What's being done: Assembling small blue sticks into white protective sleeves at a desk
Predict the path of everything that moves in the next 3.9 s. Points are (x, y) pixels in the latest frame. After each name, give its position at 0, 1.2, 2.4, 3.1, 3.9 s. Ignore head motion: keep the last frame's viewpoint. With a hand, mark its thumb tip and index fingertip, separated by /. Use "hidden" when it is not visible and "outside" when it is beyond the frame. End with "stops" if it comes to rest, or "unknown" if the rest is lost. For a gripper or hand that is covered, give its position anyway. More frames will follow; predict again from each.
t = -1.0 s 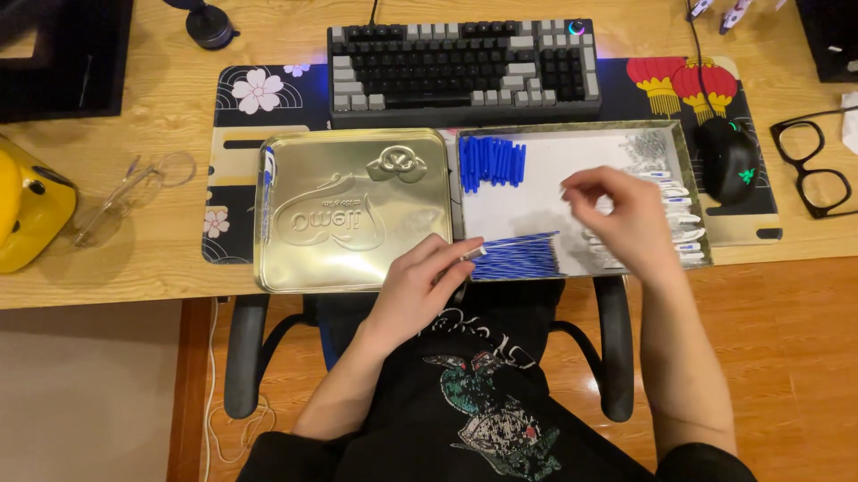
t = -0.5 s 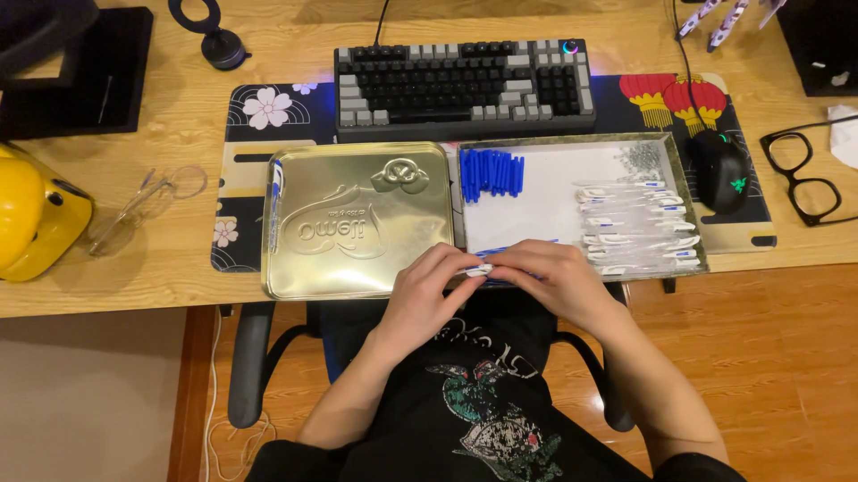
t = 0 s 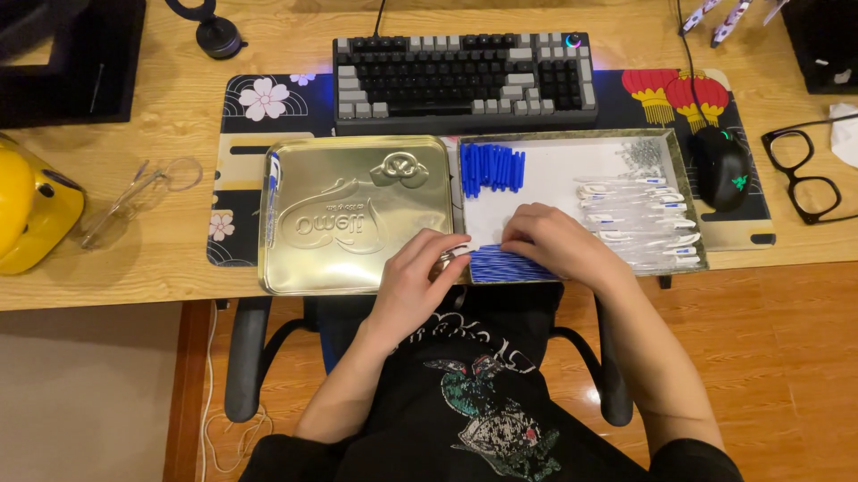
right hand: (505, 249)/(507, 245) (496, 256)/(489, 251) (511, 231)/(517, 222) (480, 241)/(473, 218) (536, 199)/(532, 192)

